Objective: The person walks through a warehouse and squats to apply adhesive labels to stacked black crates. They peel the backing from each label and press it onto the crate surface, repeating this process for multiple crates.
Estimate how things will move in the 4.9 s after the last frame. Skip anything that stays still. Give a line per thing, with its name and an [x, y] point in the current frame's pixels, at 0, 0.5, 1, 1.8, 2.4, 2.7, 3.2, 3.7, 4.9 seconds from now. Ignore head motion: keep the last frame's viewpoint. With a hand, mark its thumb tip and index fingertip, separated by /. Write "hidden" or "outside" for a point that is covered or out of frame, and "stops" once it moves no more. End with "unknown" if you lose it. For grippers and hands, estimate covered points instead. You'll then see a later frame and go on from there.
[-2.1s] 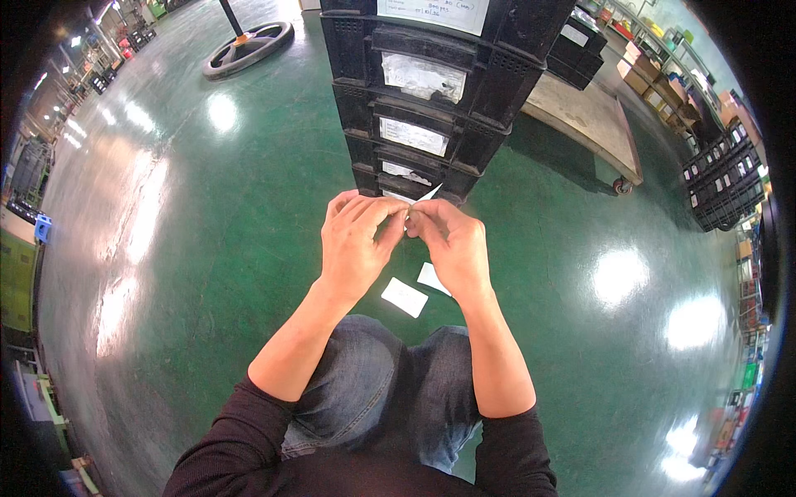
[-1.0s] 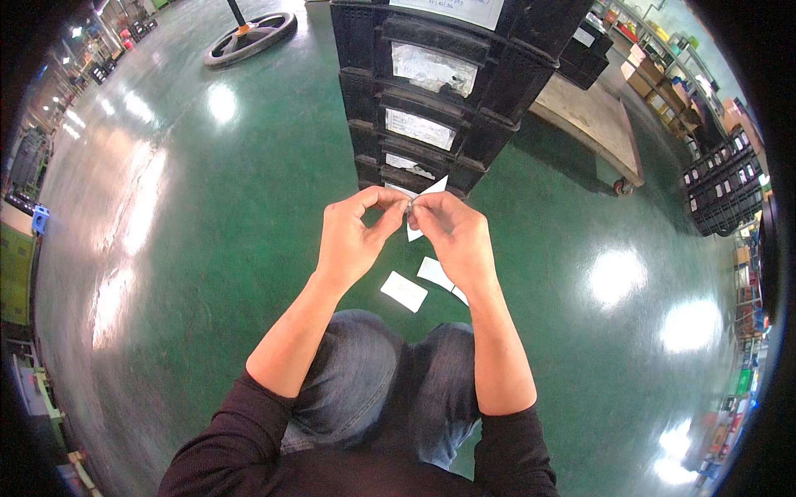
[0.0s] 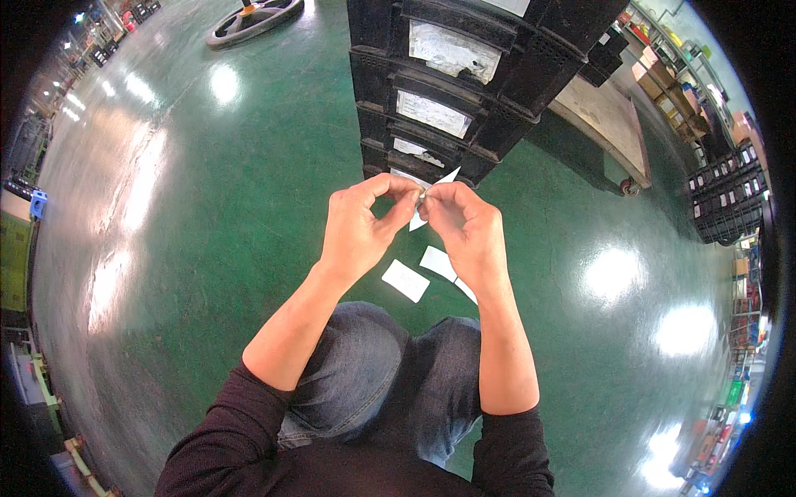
white handwritten adhesive label: [430, 195] [434, 192] [436, 192] [432, 194] [393, 204] [369, 207] [363, 202] [375, 166] [541, 170]
pale blue backing sheet: hidden hidden hidden hidden [433, 231] [447, 261] [442, 267] stops
left hand: [413, 198]/[415, 190] [416, 200]/[418, 191] [416, 202]/[419, 192] [414, 197]/[415, 188] [361, 192]/[367, 194] [351, 202]/[356, 205] [351, 200]/[353, 196] [322, 170]/[309, 152] [431, 86]/[427, 74]
right hand: [428, 203]/[428, 198] [433, 201]/[430, 196] [434, 202]/[431, 197] [429, 203]/[429, 196] [455, 253]/[452, 255] [460, 278]/[457, 282] [362, 189]/[373, 197] [415, 177]/[423, 175] [563, 213]/[568, 227]

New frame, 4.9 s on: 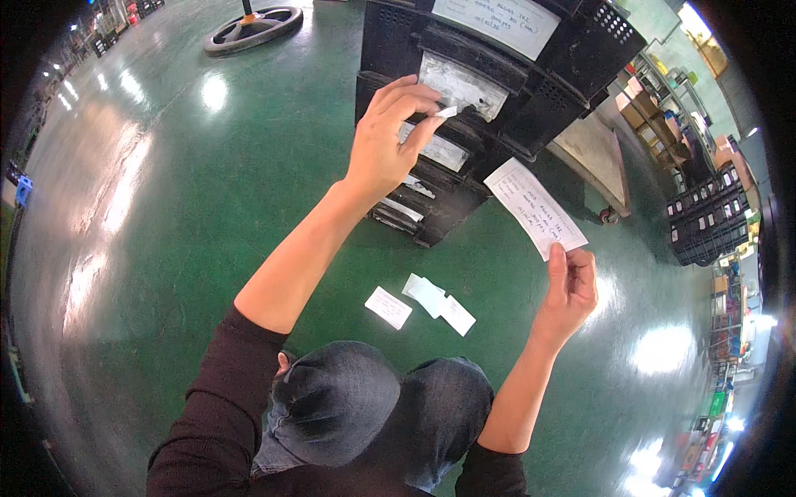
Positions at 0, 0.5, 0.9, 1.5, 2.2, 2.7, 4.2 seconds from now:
white handwritten adhesive label: [535, 207] [546, 216] [501, 204] [462, 108] [462, 89] [462, 87] [453, 85]
small torn white paper scrap: [446, 112] [363, 255] [337, 264] stops
left hand: [436, 120]/[434, 108] [359, 253]/[355, 244] [356, 219]/[358, 206] [418, 97]/[408, 90] [422, 77]/[412, 75] [423, 77]/[412, 77] [426, 62]/outside
right hand: [554, 248]/[558, 262] [563, 259]/[561, 267] [528, 238]/[532, 244] [495, 129]/[506, 138] [492, 111]/[502, 124] [491, 112]/[499, 125] [500, 99]/[599, 125]

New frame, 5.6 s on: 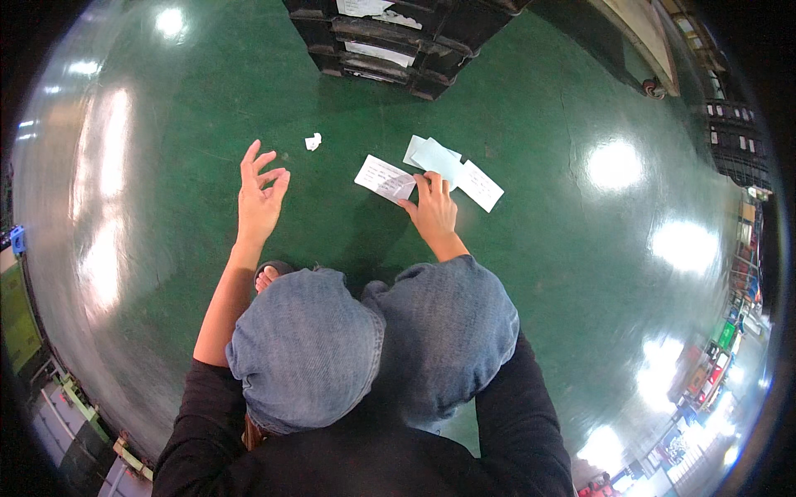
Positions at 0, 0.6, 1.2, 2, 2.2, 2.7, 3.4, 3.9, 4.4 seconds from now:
white handwritten adhesive label: [386, 180] [363, 103] [333, 51] [392, 75] [386, 74] [406, 75] [406, 80] [406, 82] [403, 86]
left hand: [287, 175]/[256, 143] [361, 115]/[355, 101] [338, 87]/[340, 60] [354, 92]/[359, 80] [347, 100]/[346, 78] [355, 113]/[353, 88] [354, 116]/[351, 91] [361, 118]/[355, 96] [359, 117]/[361, 97]
right hand: [403, 203]/[417, 178] [424, 109]/[421, 93] [396, 70]/[386, 77] [387, 96]/[382, 93] [382, 105]/[376, 95] [395, 109]/[390, 92] [392, 114]/[391, 95] stops

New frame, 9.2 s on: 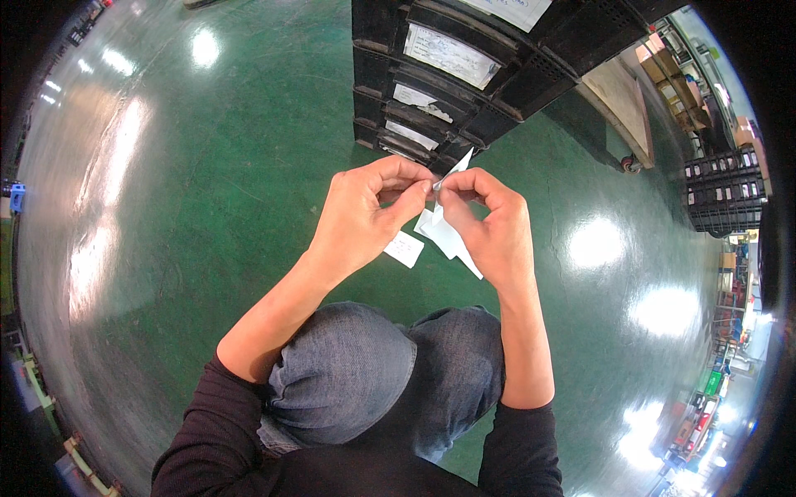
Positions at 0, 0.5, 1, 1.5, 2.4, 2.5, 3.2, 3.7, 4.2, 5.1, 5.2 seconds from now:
white handwritten adhesive label: [449, 176] [450, 177] [399, 177] [360, 177] [371, 130] [382, 127] [437, 99] [453, 59] stops
pale blue backing sheet: hidden hidden [426, 184] [442, 238] stops
left hand: [428, 185]/[428, 181] [427, 188]/[428, 180] [373, 173]/[377, 173] [337, 172]/[342, 174] [344, 170]/[345, 148] [324, 147]/[312, 123] [390, 87]/[380, 87] [409, 50]/[398, 48] stops
right hand: [446, 196]/[444, 191] [446, 196]/[445, 189] [449, 207]/[446, 206] [464, 262]/[463, 265] [398, 154]/[412, 158] [412, 154]/[427, 157] [468, 127]/[485, 134] [483, 80]/[493, 92] [481, 76]/[493, 88] stops

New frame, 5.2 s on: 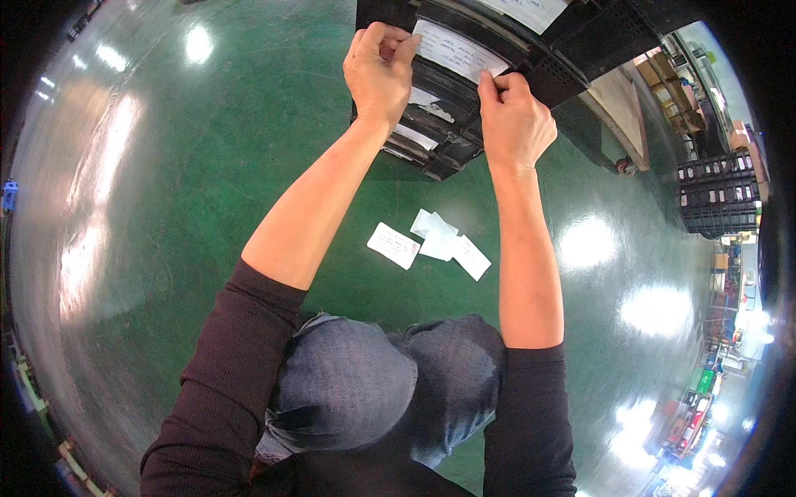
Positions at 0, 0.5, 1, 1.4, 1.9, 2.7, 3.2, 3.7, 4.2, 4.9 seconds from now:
white handwritten adhesive label: [393, 245] [393, 245] [393, 245] [393, 245] [393, 245] [393, 245] [398, 248] [410, 230] [390, 247] [400, 218]
left hand: [416, 41]/[406, 43] [414, 41]/[389, 40] [440, 28]/outside [355, 37]/outside [306, 135]/[283, 99] [378, 250]/[390, 230] [381, 249]/[388, 228] [383, 220]/[383, 215] [374, 229]/[370, 224] [376, 198]/[377, 200]
right hand: [485, 74]/[497, 89] [494, 79]/[514, 96] [480, 65]/[613, 78] [495, 108]/[529, 82] [452, 82]/[443, 64] [445, 281]/[443, 269] [435, 280]/[434, 271] [448, 244]/[443, 237] [405, 250]/[408, 261] [432, 230]/[426, 234]

